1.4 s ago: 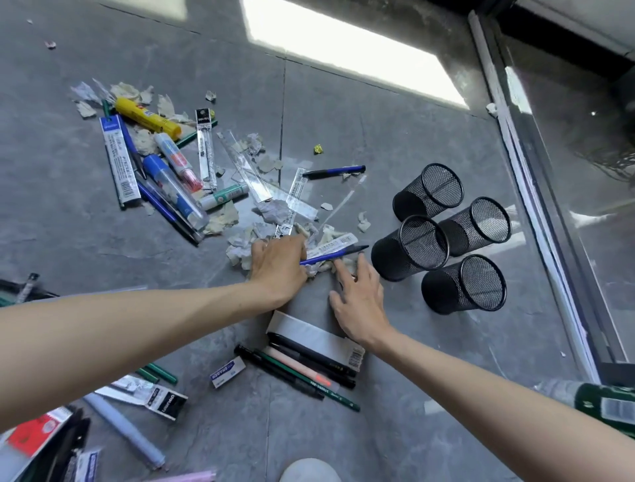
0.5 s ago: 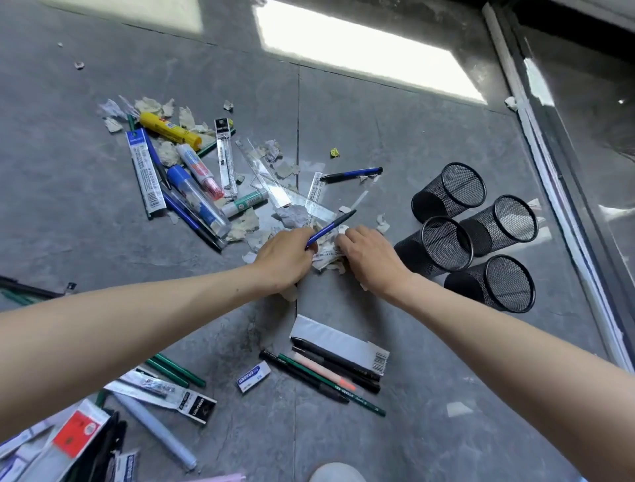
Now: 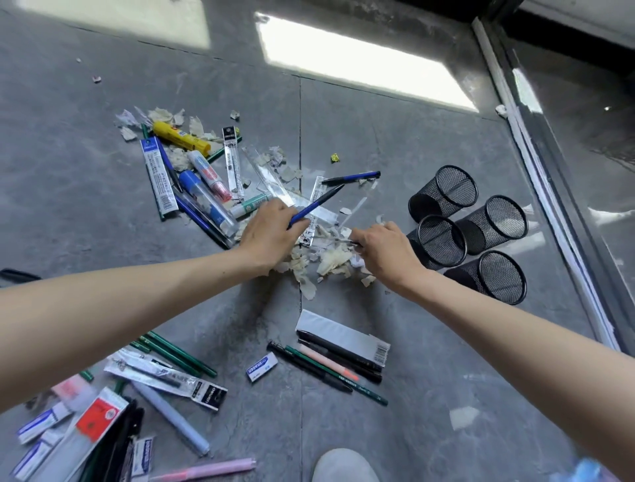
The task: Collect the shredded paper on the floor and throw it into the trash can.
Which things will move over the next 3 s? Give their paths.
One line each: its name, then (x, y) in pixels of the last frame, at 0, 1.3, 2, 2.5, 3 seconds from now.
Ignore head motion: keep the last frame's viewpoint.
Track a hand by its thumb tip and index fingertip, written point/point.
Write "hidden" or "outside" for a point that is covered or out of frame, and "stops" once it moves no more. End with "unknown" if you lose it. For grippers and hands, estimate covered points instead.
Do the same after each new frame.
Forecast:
blue pen with black tip: (316, 205) (292, 304) (292, 304) (292, 304) hidden
clear refill packet with black end: (347, 237) (292, 326) stops
heap of shredded paper: (319, 258) (309, 254) (303, 270) (296, 257) (298, 247)
left hand: (309, 215)/(298, 228) (292, 260)/(284, 220) (305, 261)/(308, 244) (294, 244)/(287, 220) (293, 233)/(282, 229)
right hand: (357, 250)/(355, 244) (351, 232)/(371, 214) (310, 270)/(330, 228) (297, 257)/(303, 230) (308, 243)/(307, 228)

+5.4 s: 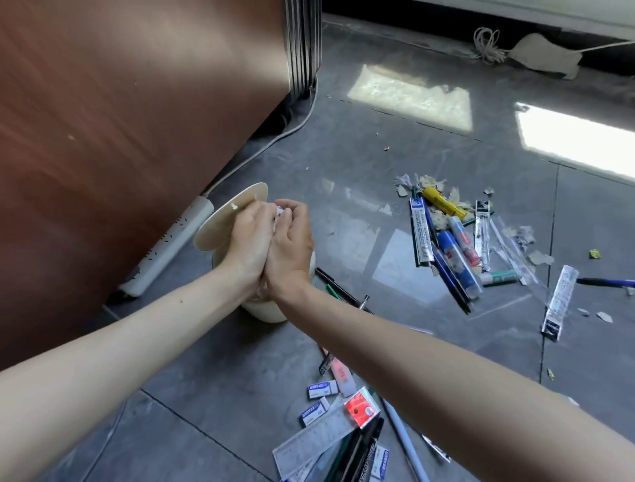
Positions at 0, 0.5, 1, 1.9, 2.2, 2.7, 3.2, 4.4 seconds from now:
heap of shredded paper: (275, 229) (267, 243) (261, 277) stops
right hand: (285, 210)/(272, 207) (278, 211)/(263, 212) (294, 214)/(280, 212) (507, 334)/(501, 324) (563, 403)/(580, 398) (532, 379)/(555, 389) (551, 374)/(560, 368) (267, 251)/(267, 254)

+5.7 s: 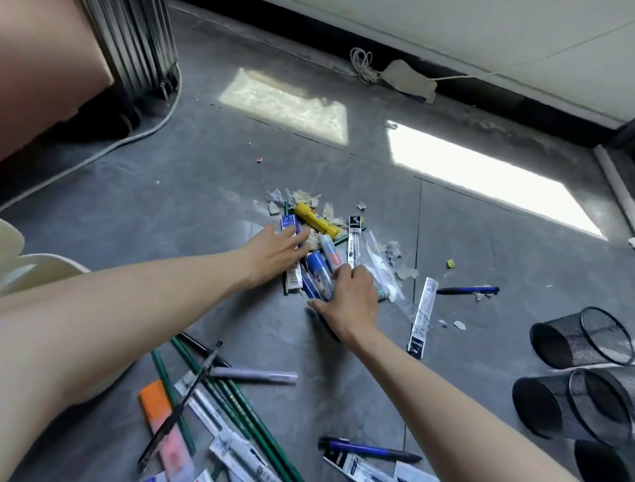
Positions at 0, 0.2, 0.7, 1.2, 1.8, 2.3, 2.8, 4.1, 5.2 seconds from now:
blue-capped clear glue bottle with pens: (321, 273) (322, 277) (341, 310) (398, 351) (363, 397) (340, 425) outside stops
blue and white refill pack with pencil: (292, 253) (285, 257) (261, 302) (258, 304) (267, 320) (255, 380) (247, 428) stops
pink and white glue tube: (330, 251) (330, 251) (330, 251) (330, 251) (330, 251) (330, 251) (330, 251) (366, 301) (317, 449)
green pencil: (342, 238) (342, 238) (342, 238) (342, 238) (342, 238) (342, 238) (342, 238) (327, 258) outside
black-topped pen refill packet: (354, 241) (354, 241) (354, 241) (354, 241) (354, 241) (354, 241) (354, 241) (369, 263) (374, 281)
left hand: (286, 256)/(303, 241) (269, 259)/(273, 261) (265, 298)/(271, 300) (257, 324)/(258, 293) (280, 333)/(269, 331) (268, 399)/(274, 380) (262, 319)/(262, 288) (286, 268)/(296, 267) (273, 400)/(262, 398)
right hand: (311, 297)/(338, 275) (310, 299)/(340, 282) (336, 341)/(346, 336) (371, 371)/(352, 331) (343, 437)/(350, 415) (326, 441)/(335, 437) (345, 374)/(346, 352) (349, 287)/(356, 301) (328, 424)/(326, 426)

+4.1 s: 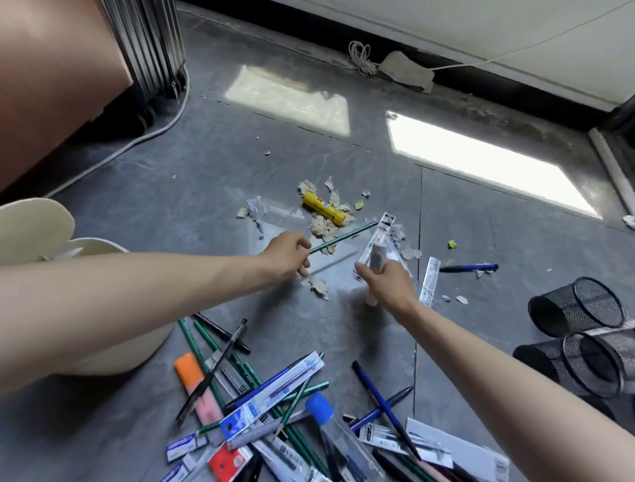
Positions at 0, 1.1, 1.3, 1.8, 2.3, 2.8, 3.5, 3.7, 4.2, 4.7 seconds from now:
pink and white glue tube: (374, 278) (336, 408) stops
green pencil: (337, 240) (283, 449) (275, 442) stops
black-topped pen refill packet: (376, 244) (381, 257) (381, 257) (384, 246) (375, 233) (378, 258) (337, 270) (348, 273) (362, 276) (340, 425)
white refill packet with clear ruler: (429, 284) (429, 284) (429, 284) (423, 301) (422, 299) (425, 295) (408, 292) (407, 289) (426, 289) (404, 300)
left hand: (299, 250)/(308, 249) (295, 366)/(285, 364) (297, 330)/(297, 331) (370, 264)/(358, 252) (355, 255)/(348, 257) (342, 291)/(343, 286) (313, 323)/(317, 301) (323, 325)/(328, 305) (344, 317)/(340, 310) (339, 410)/(332, 395)
right hand: (358, 265)/(365, 279) (345, 385)/(343, 388) (371, 320)/(363, 324) (396, 266)/(413, 262) (397, 274)/(413, 257) (421, 293)/(420, 293) (391, 313)/(424, 314) (391, 315)/(406, 315) (425, 306)/(428, 304) (419, 333)/(412, 316)

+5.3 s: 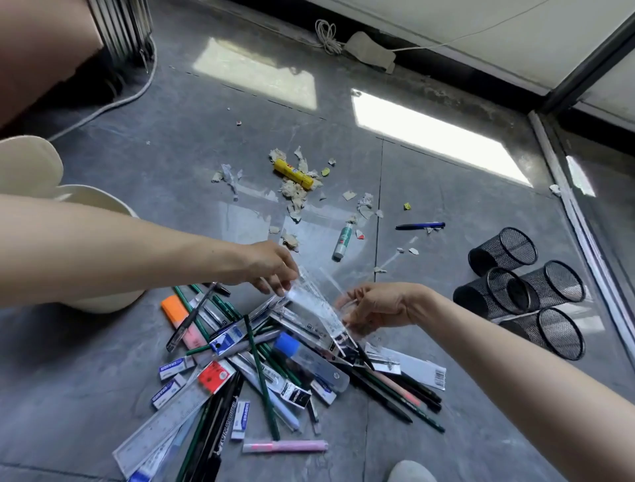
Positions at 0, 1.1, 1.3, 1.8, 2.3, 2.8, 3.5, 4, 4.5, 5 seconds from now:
shredded paper with yellow bits: (295, 191) (295, 191) (295, 191) (288, 206) (299, 207) (304, 203) (302, 205) (313, 225) (326, 210) (316, 217)
yellow glue stick: (294, 174) (294, 174) (294, 174) (290, 175) (366, 186) (371, 201) (339, 199) (388, 196) (419, 212) (463, 214)
blue pen with black grip: (421, 226) (421, 226) (421, 226) (421, 226) (421, 226) (421, 226) (421, 226) (421, 226) (434, 221) hidden
left hand: (293, 277)/(294, 280) (248, 190)/(226, 166) (260, 190)/(241, 169) (271, 161)/(261, 145) (290, 148)/(280, 140) (317, 136)/(313, 151) (297, 146)/(296, 135) (358, 185)/(349, 197) (398, 207)/(405, 198) (405, 230)/(412, 222)
right hand: (347, 324)/(336, 314) (339, 243)/(330, 242) (333, 204)/(326, 200) (304, 189)/(303, 188) (362, 197)/(368, 191) (375, 218)/(377, 207) (347, 215)/(346, 199) (375, 202)/(385, 208) (409, 215)/(418, 226) (450, 214)/(460, 226)

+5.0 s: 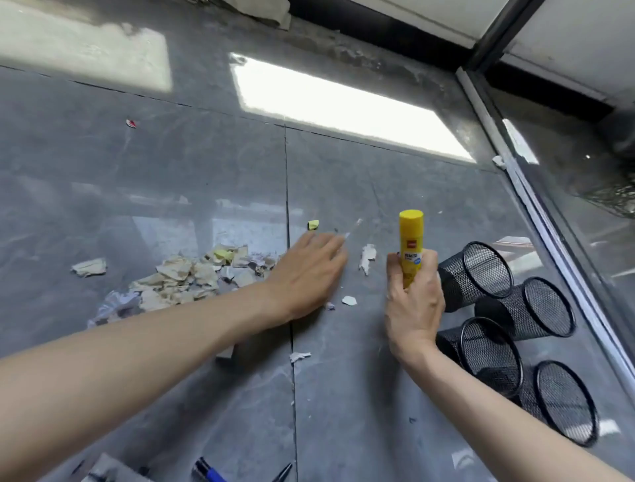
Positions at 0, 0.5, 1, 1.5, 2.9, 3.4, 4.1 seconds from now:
shredded paper with yellow bits: (189, 280) (189, 280) (189, 280) (189, 280) (189, 280) (186, 292) (197, 318)
yellow glue stick: (411, 245) (430, 244) (383, 242) (370, 333) (281, 474) stops
green and white glue stick: (232, 326) (232, 326) (232, 326) (225, 298) outside stops
blue pen with black grip: hidden hidden hidden (382, 443) (361, 480) stops
left hand: (331, 270)/(339, 255) (361, 259)/(346, 221) (319, 316)/(308, 265) (282, 337)/(272, 298) (139, 327)/(83, 292) (109, 260)/(68, 231) (153, 275)/(160, 249)
right hand: (392, 249)/(408, 260) (410, 245)/(421, 261) (363, 249)/(383, 260) (352, 329)/(362, 372) (303, 308)/(337, 284) (212, 255)/(230, 223) (231, 297)/(242, 265)

